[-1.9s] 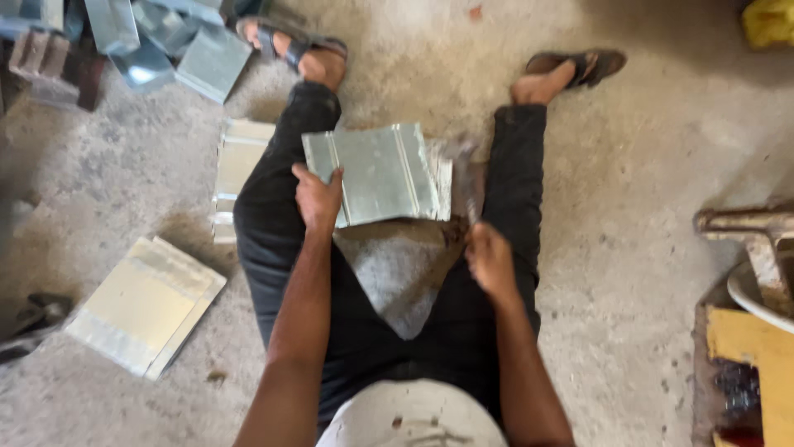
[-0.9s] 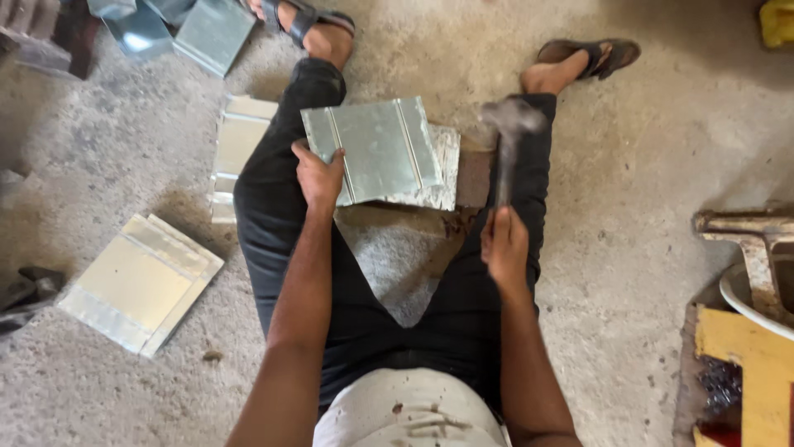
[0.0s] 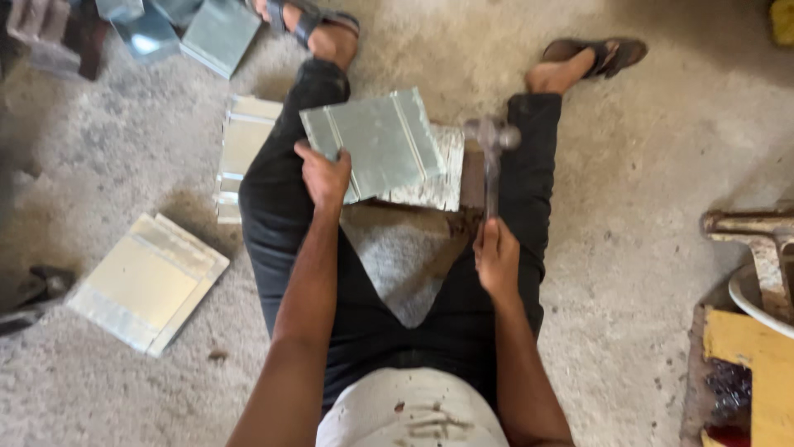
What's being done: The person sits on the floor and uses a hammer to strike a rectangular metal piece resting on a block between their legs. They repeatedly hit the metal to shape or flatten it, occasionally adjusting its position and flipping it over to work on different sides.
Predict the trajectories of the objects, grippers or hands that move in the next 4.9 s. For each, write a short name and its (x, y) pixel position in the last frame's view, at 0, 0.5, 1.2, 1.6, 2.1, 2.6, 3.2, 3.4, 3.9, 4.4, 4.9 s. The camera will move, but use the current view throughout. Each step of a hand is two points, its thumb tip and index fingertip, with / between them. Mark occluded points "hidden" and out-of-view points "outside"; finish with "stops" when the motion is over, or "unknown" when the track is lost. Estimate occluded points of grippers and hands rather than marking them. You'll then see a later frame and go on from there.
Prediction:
ball-peen hammer: (491, 178) (518, 167) (456, 210) (707, 354) (470, 203) (435, 223) (448, 230) (493, 199) (444, 222) (587, 293) (709, 320)
ribbed galvanized metal sheet: (372, 144) (373, 147) (376, 142) (387, 151) (384, 150) (378, 151) (385, 157) stops
left hand: (345, 150)/(312, 143) (346, 153)/(312, 147) (351, 146)/(312, 132) (360, 150)/(323, 134) (358, 149)/(321, 135) (353, 150)/(316, 136) (359, 154)/(323, 152) (360, 155)/(325, 153) (360, 157)/(326, 154) (361, 152)/(324, 139) (361, 159)/(328, 147)
right hand: (493, 222)/(481, 242) (504, 209)/(490, 224) (456, 238)/(454, 258) (625, 347)/(582, 303) (484, 259)/(470, 274) (453, 258)/(449, 272) (457, 275)/(453, 286) (495, 267)/(478, 279) (459, 262)/(457, 276) (526, 293)/(508, 271) (639, 317)/(599, 274)

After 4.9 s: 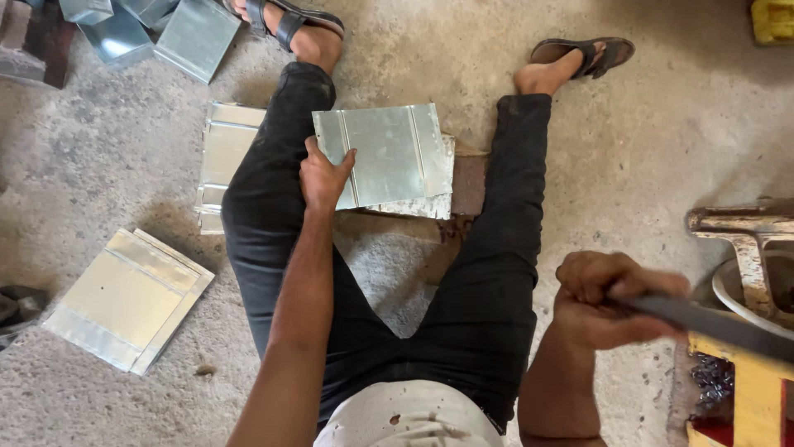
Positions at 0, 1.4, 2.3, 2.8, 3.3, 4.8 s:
ball-peen hammer: (720, 325) (678, 303) (448, 192) (507, 207) (696, 313) (455, 195)
ribbed galvanized metal sheet: (380, 155) (381, 152) (377, 164) (383, 160) (382, 163) (389, 171)
right hand: (649, 322)/(606, 276) (573, 285)/(550, 255) (465, 234)/(453, 248) (483, 255)/(473, 252) (602, 288)/(574, 257) (469, 236)/(466, 245)

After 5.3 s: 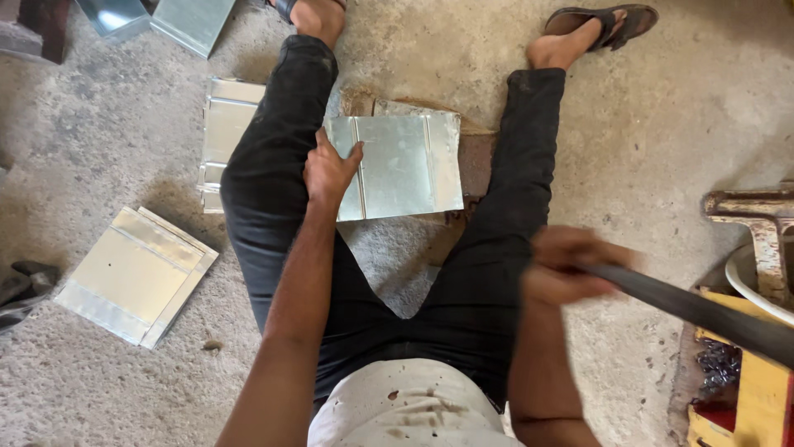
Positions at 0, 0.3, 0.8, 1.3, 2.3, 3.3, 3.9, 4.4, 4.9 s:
ball-peen hammer: (695, 308) (461, 176) (455, 177) (674, 265) (500, 125) (657, 229) (715, 255) (498, 132) (489, 171)
ribbed galvanized metal sheet: (393, 165) (393, 171) (395, 167) (394, 163) (396, 168) (400, 167) (401, 174) (391, 160) (373, 104)
left hand: (361, 148)/(321, 133) (362, 149)/(319, 130) (363, 148)/(315, 114) (363, 147)/(316, 112) (364, 154)/(318, 120) (366, 149)/(322, 117) (367, 158)/(325, 123) (357, 139)/(322, 117) (354, 162)/(348, 163)
right hand: (586, 284)/(565, 255) (477, 222)/(466, 234) (463, 223)/(458, 226) (560, 259)/(541, 231) (506, 206)/(491, 222) (541, 232)/(528, 213) (596, 240)/(574, 213) (503, 184)/(485, 203) (485, 201)/(474, 214)

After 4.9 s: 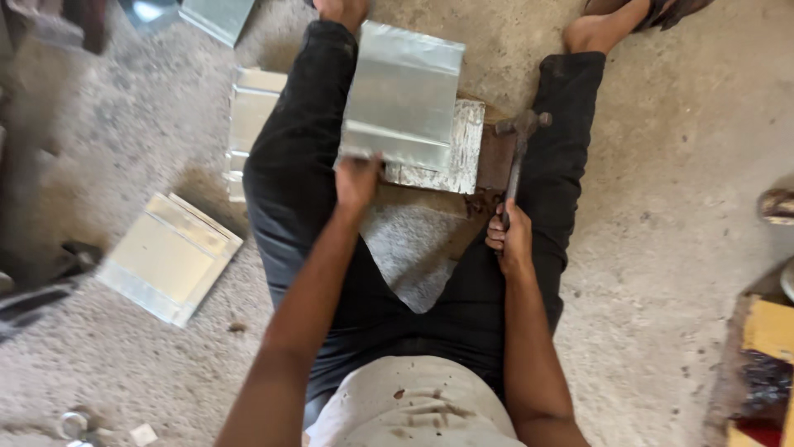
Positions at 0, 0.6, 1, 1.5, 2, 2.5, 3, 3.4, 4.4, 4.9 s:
ball-peen hammer: (516, 168) (504, 178) (486, 200) (473, 179) (480, 175) (456, 168) (491, 150) (486, 164) (422, 193) (473, 198)
ribbed galvanized metal sheet: (401, 97) (392, 130) (398, 94) (404, 86) (406, 85) (404, 87) (399, 87) (413, 88) (403, 96) (394, 96)
left hand: (379, 155)/(374, 156) (363, 135)/(337, 127) (377, 99)/(353, 92) (386, 92)/(363, 81) (386, 90)/(360, 78) (385, 91)/(363, 82) (379, 90)/(358, 83) (395, 91)/(369, 78) (393, 105)/(363, 98) (370, 114)/(350, 105)
right hand: (511, 199)/(499, 212) (501, 213)/(488, 228) (481, 215)/(478, 197) (461, 208)/(482, 176) (462, 201)/(481, 170) (467, 184)/(480, 156) (484, 178)/(497, 152) (475, 179)/(495, 149) (425, 205)/(429, 177) (464, 196)/(481, 176)

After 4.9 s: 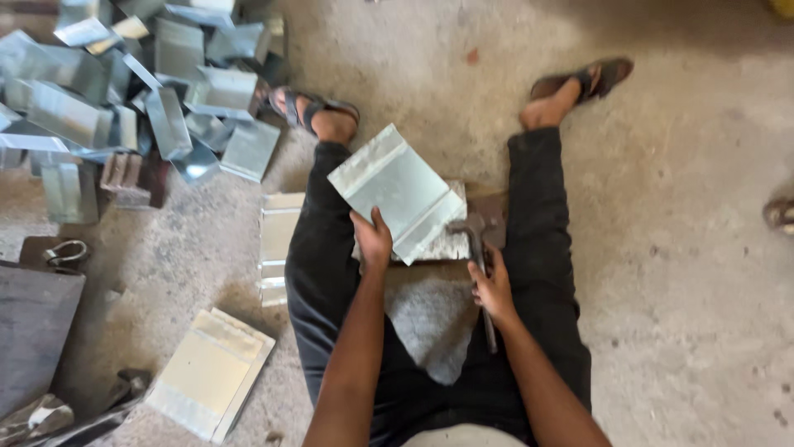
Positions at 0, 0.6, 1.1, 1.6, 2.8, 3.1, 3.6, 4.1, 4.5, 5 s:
ball-peen hammer: (479, 267) (489, 255) (492, 256) (484, 256) (475, 252) (479, 243) (596, 292) (721, 312) (466, 237) (505, 236)
ribbed galvanized metal sheet: (396, 194) (405, 207) (415, 202) (408, 210) (413, 188) (409, 194) (404, 183) (407, 192) stops
left hand: (378, 210)/(361, 206) (404, 245)/(356, 231) (404, 228)/(373, 196) (371, 213)/(343, 193) (381, 191)/(368, 181) (383, 194)/(365, 184) (376, 186)/(360, 176) (377, 190)/(364, 185) (373, 189)/(359, 180) (372, 193)/(360, 186)
right hand: (470, 265)/(482, 247) (472, 259)/(498, 236) (474, 259)/(502, 235) (468, 261)/(487, 234) (475, 280)/(474, 299) (487, 277)/(481, 293) (549, 280)/(553, 263) (692, 324)/(641, 284) (477, 272)/(474, 288) (493, 268)/(485, 267)

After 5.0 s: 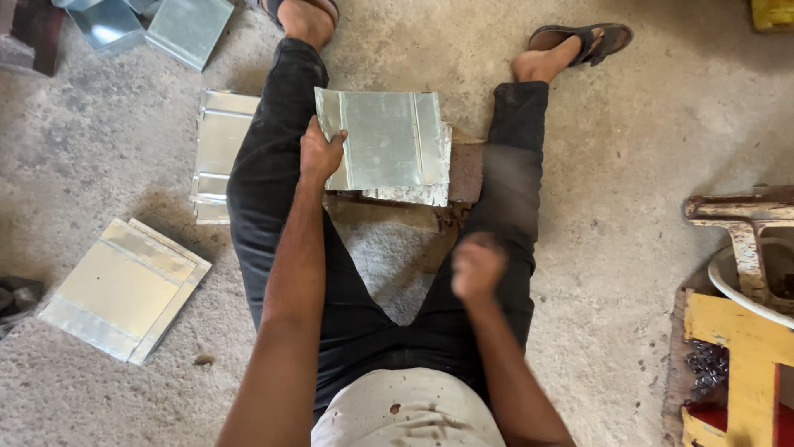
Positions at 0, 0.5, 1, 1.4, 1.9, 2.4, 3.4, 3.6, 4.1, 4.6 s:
ball-peen hammer: (499, 211) (710, 349) (686, 234) (438, 207) (652, 304) (727, 266) (440, 204) (503, 163) (443, 193) (659, 290)
ribbed galvanized metal sheet: (380, 139) (380, 145) (380, 152) (376, 149) (380, 156) (382, 155) (384, 162) stops
left hand: (342, 132)/(328, 121) (342, 136)/(327, 126) (342, 144)/(323, 133) (339, 142)/(319, 129) (345, 152)/(319, 135) (349, 147)/(319, 136) (346, 152)/(317, 137) (348, 153)/(318, 136) (346, 159)/(318, 141) (348, 149)/(322, 135)
right hand: (482, 245)/(471, 240) (625, 319)/(597, 275) (628, 263)/(585, 258) (448, 234)/(446, 246) (545, 269)/(529, 249) (640, 295)/(603, 260) (459, 237)/(456, 241) (511, 238)/(498, 242) (462, 231)/(456, 240) (584, 260)/(561, 233)

